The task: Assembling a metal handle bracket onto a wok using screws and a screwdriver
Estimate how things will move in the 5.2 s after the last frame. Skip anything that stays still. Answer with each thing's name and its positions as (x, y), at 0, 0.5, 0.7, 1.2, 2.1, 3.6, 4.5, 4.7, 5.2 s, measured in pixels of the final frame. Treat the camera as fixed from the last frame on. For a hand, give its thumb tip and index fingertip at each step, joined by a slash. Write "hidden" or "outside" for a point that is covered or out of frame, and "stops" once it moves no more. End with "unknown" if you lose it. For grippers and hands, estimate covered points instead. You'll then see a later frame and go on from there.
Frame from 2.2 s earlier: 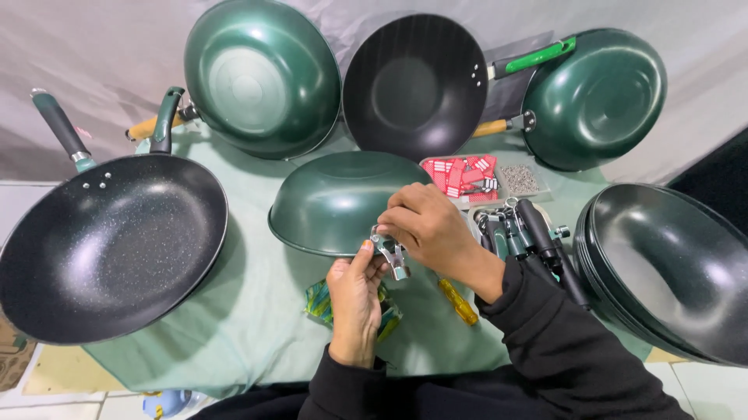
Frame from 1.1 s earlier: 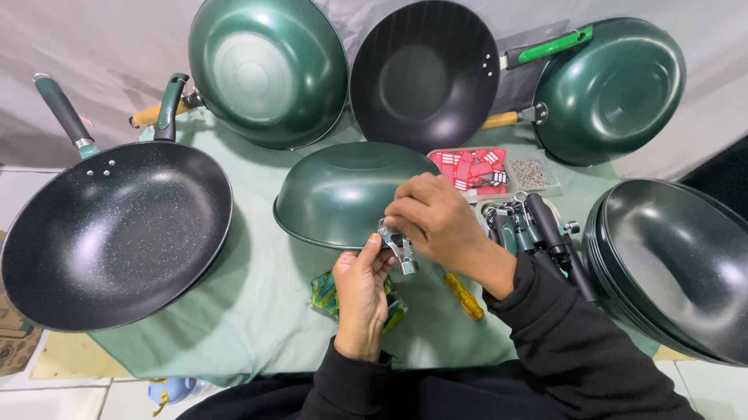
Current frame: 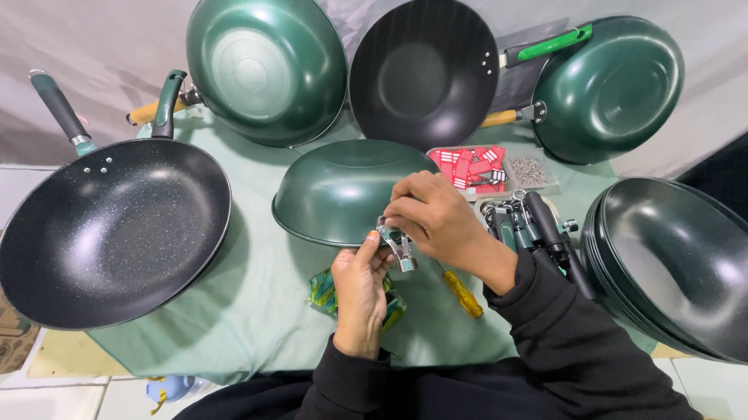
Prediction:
right hand: (384, 217)/(392, 216) (382, 224)/(386, 229) (379, 224)/(388, 226) (376, 227)/(392, 224) (385, 217)/(395, 219) (400, 225)/(406, 217) (395, 219)/(403, 216) (383, 217)/(387, 215) (371, 221)/(381, 226)

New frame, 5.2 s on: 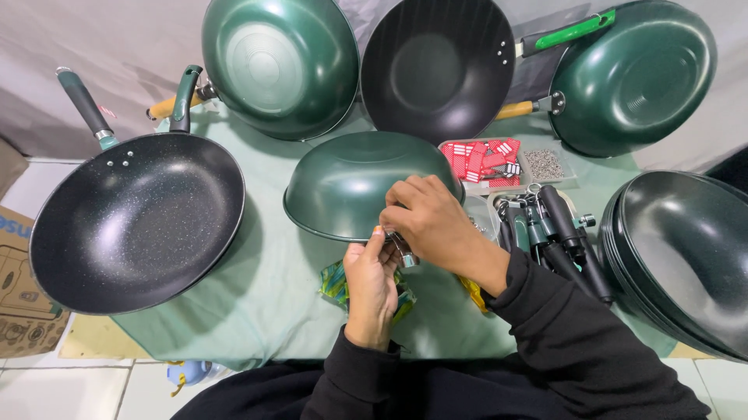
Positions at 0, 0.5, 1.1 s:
metal handle bracket: (402, 247) (401, 250) (395, 226)
right hand: (382, 216)/(392, 220) (381, 225)/(395, 224) (444, 227)/(411, 173)

